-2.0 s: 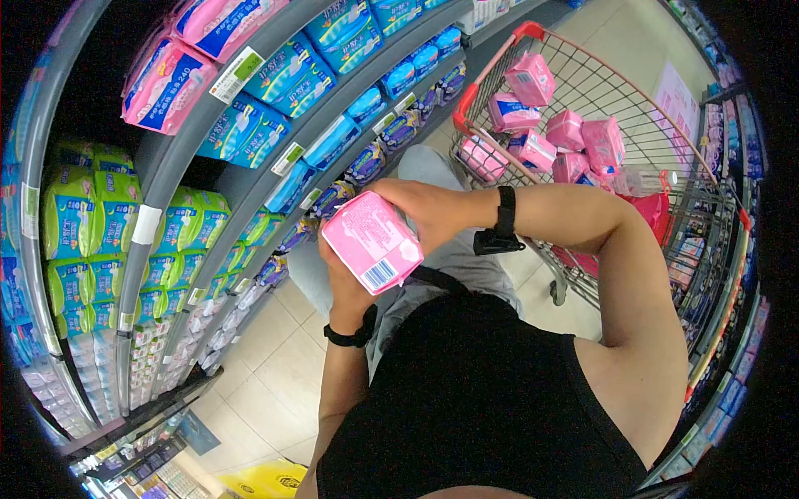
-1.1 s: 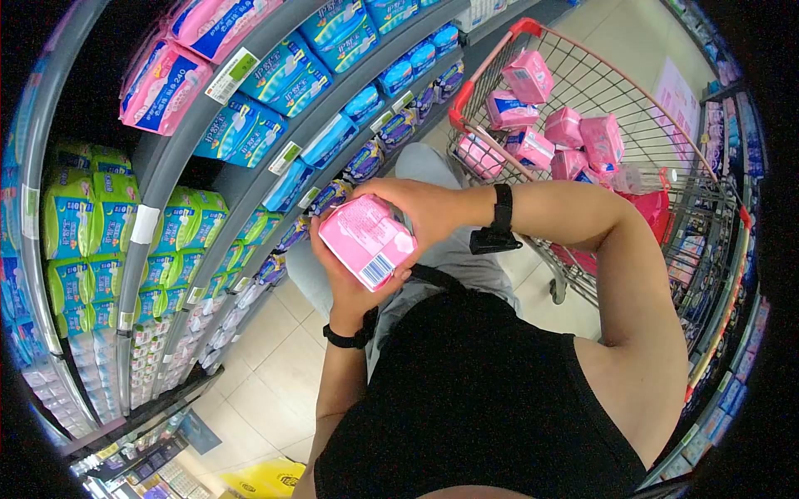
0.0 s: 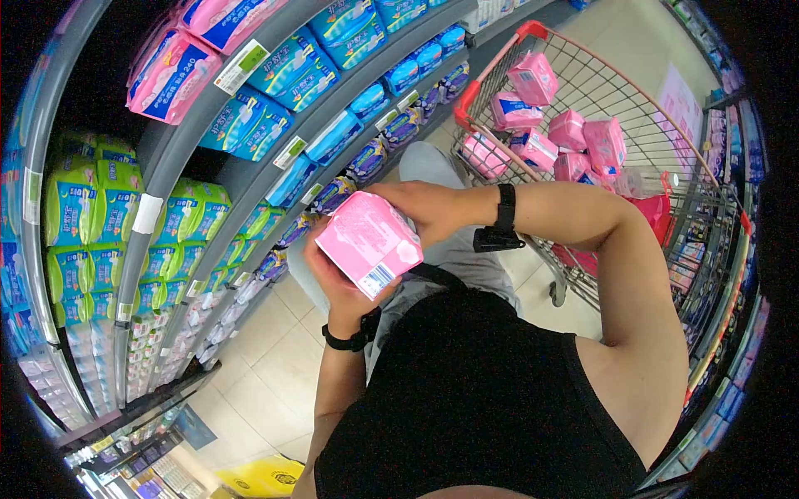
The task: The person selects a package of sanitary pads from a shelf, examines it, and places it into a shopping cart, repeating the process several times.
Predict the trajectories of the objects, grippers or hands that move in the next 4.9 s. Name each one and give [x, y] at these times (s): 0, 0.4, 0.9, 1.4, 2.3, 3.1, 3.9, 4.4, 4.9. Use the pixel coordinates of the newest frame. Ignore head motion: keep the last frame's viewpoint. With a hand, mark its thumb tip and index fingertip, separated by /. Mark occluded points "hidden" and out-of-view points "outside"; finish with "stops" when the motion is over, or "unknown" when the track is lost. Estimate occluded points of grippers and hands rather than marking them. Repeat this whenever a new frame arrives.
pink sanitary pad package: [370, 243] [370, 241] [345, 237] [418, 136] [536, 133] stops
left hand: [406, 275]/[325, 225] [407, 277]/[324, 222] [389, 261]/[327, 221] [440, 141]/[424, 115] [306, 253]/[315, 258] [301, 271]/[308, 281] [309, 266]/[313, 274] [308, 269]/[311, 276] [320, 269]/[324, 275]
right hand: [406, 267]/[358, 202] [405, 265]/[362, 201] [414, 265]/[376, 205] [436, 256]/[420, 226] [429, 249]/[408, 224] outside outside outside outside

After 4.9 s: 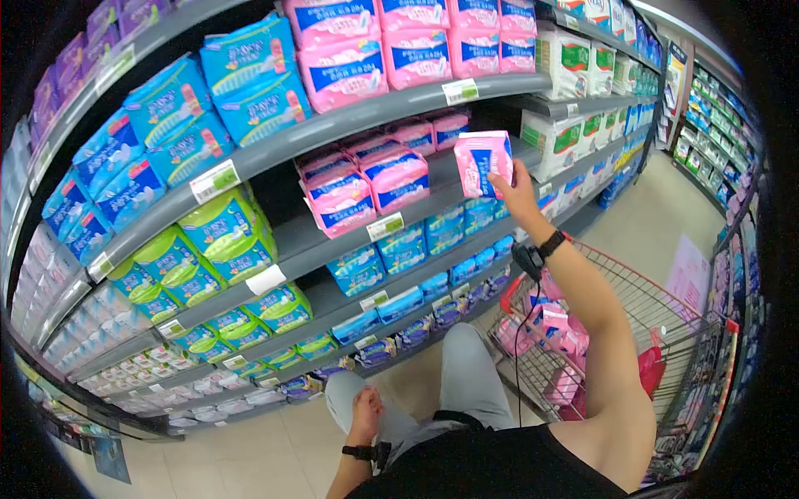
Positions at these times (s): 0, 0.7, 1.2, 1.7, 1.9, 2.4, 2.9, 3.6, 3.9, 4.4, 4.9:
pink sanitary pad package: [483, 163] [412, 371] [398, 359] [405, 362] [409, 361] [417, 359] [415, 347] [418, 336] [426, 338] [420, 346] [426, 344]
left hand: [373, 389]/[374, 394] [375, 382]/[403, 360] [365, 363]/[386, 348] [395, 377]/[392, 358] [413, 375]/[386, 355] [433, 376]/[389, 343] [425, 368]/[370, 341] [430, 374]/[394, 343] [437, 375]/[404, 344] [430, 370]/[389, 344] [422, 377]/[391, 353]
right hand: [491, 174]/[497, 163] [435, 371]/[423, 354] [444, 340]/[451, 335] [442, 345]/[445, 339] [443, 343]/[445, 337] [430, 339]/[435, 335] [438, 350]/[419, 322] [430, 328]/[423, 312] [438, 327]/[420, 321] [432, 328]/[412, 341] [435, 326]/[420, 314]

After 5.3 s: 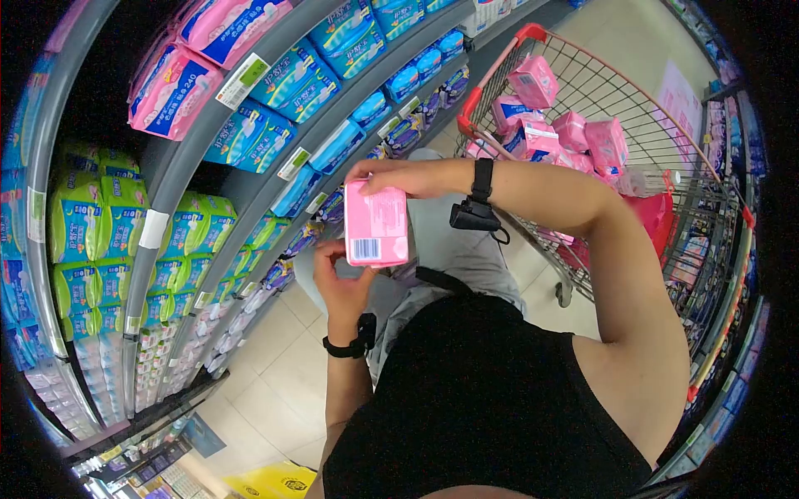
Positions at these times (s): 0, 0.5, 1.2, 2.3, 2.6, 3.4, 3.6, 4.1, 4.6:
pink sanitary pad package: [376, 225] [362, 244] [363, 250] [362, 252] [363, 252] stops
left hand: [385, 265]/[340, 242] [402, 271]/[318, 226] [408, 281]/[315, 229] [394, 277]/[332, 228] [394, 277]/[337, 229] [395, 277]/[340, 231] [395, 278]/[341, 231] [394, 279]/[340, 231] [385, 278]/[328, 238]
right hand: [362, 191]/[345, 190] [357, 200]/[344, 210] [392, 262]/[343, 219] [406, 276]/[358, 225] [405, 275]/[355, 227] [408, 279]/[367, 238] [408, 279]/[369, 243] [407, 279]/[367, 240] [410, 286]/[353, 230]

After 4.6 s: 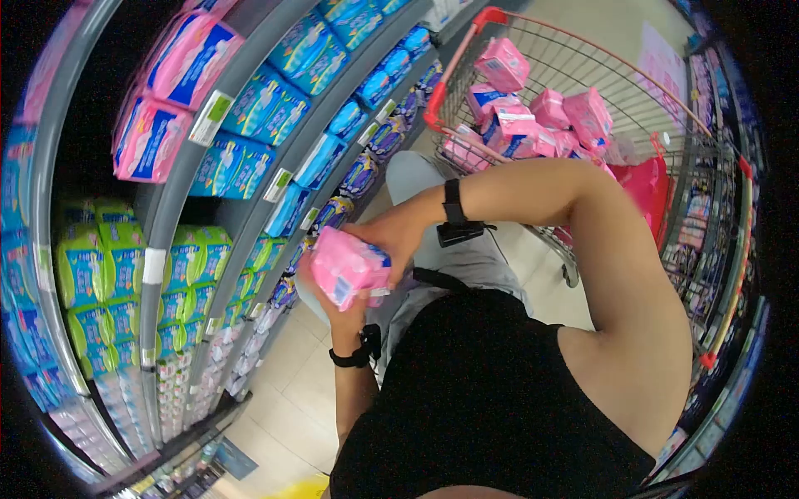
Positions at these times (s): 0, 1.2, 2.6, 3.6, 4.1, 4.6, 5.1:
pink sanitary pad package: [348, 267] [389, 105] [500, 125] stops
pink sanitary pad package: [194, 60] [194, 60] [194, 60] [210, 24] [370, 255] [334, 264] [327, 238]
left hand: [370, 285]/[313, 253] [403, 196]/[404, 106] [311, 277]/[310, 267] [304, 287]/[302, 280] [374, 297]/[316, 261] [309, 279]/[302, 258] [315, 274]/[303, 249]
right hand: [397, 290]/[337, 243] [416, 298]/[397, 287] [223, 73]/[203, 41] [191, 36]/[205, 3] [339, 226]/[341, 239] [368, 287]/[318, 233] [339, 224]/[323, 189]

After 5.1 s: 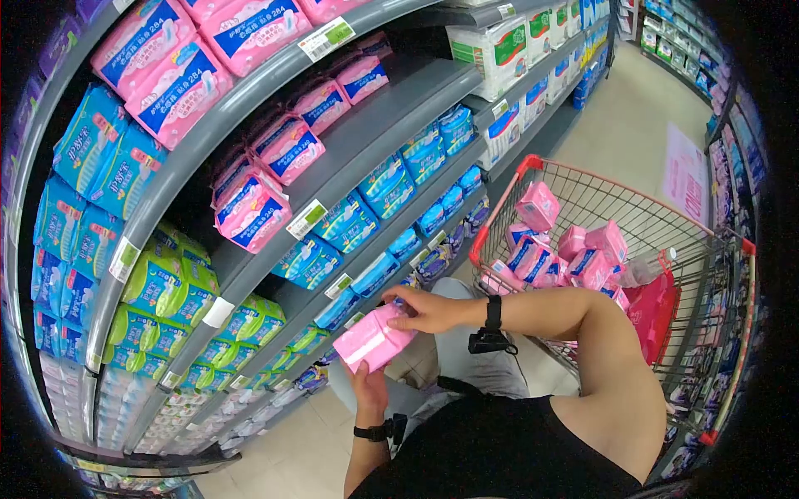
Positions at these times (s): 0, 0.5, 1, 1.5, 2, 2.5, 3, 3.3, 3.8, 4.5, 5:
left hand: [362, 362]/[355, 341] [358, 360]/[346, 349] [345, 358]/[344, 351] [370, 362]/[358, 356] [377, 360]/[354, 349] [377, 358]/[357, 348] [380, 357]/[363, 341] [385, 358]/[347, 338] [403, 365]/[359, 337] [360, 375]/[361, 343] [405, 372]/[338, 343]
right hand: [393, 327]/[384, 299] [395, 335]/[383, 302] [391, 318]/[381, 306] [392, 322]/[392, 312] [399, 345]/[392, 293] [405, 346]/[385, 296] [416, 369]/[374, 306] [413, 361]/[377, 311] [403, 346]/[381, 303] [407, 356]/[385, 320] [415, 375]/[375, 311]

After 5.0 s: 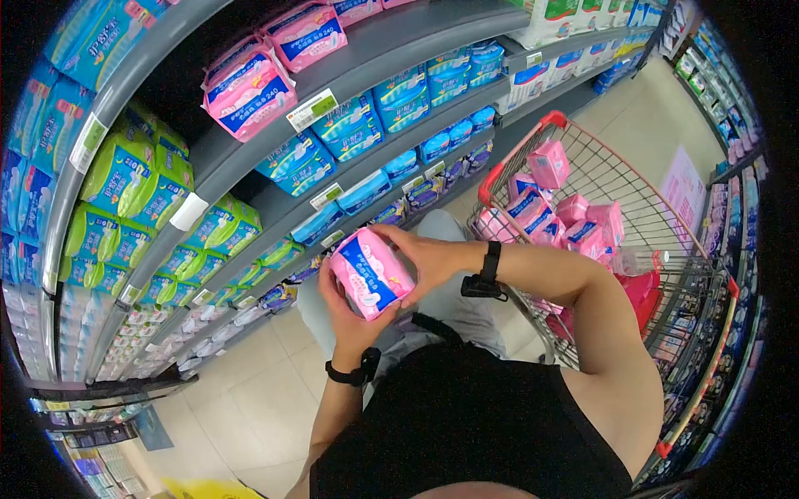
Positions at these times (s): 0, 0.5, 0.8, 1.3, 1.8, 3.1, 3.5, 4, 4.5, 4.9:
pink sanitary pad package: [371, 273] [373, 268] [365, 267] [365, 273] [384, 259] [358, 279] [387, 266] stops
left hand: [398, 303]/[326, 259] [385, 297]/[340, 257] [387, 293]/[340, 262] [373, 294]/[323, 268] [388, 289]/[342, 257] [328, 278]/[345, 263] [354, 266]/[364, 251] [355, 264]/[371, 250] [355, 262]/[374, 248] [346, 264]/[372, 244]
right hand: [407, 309]/[373, 227] [402, 291]/[370, 245] [402, 300]/[370, 247] [401, 300]/[367, 247] [391, 233]/[381, 205] [399, 288]/[366, 236] [383, 251]/[377, 227] [382, 248]/[378, 234] [383, 248]/[382, 233] [390, 233]/[381, 231]

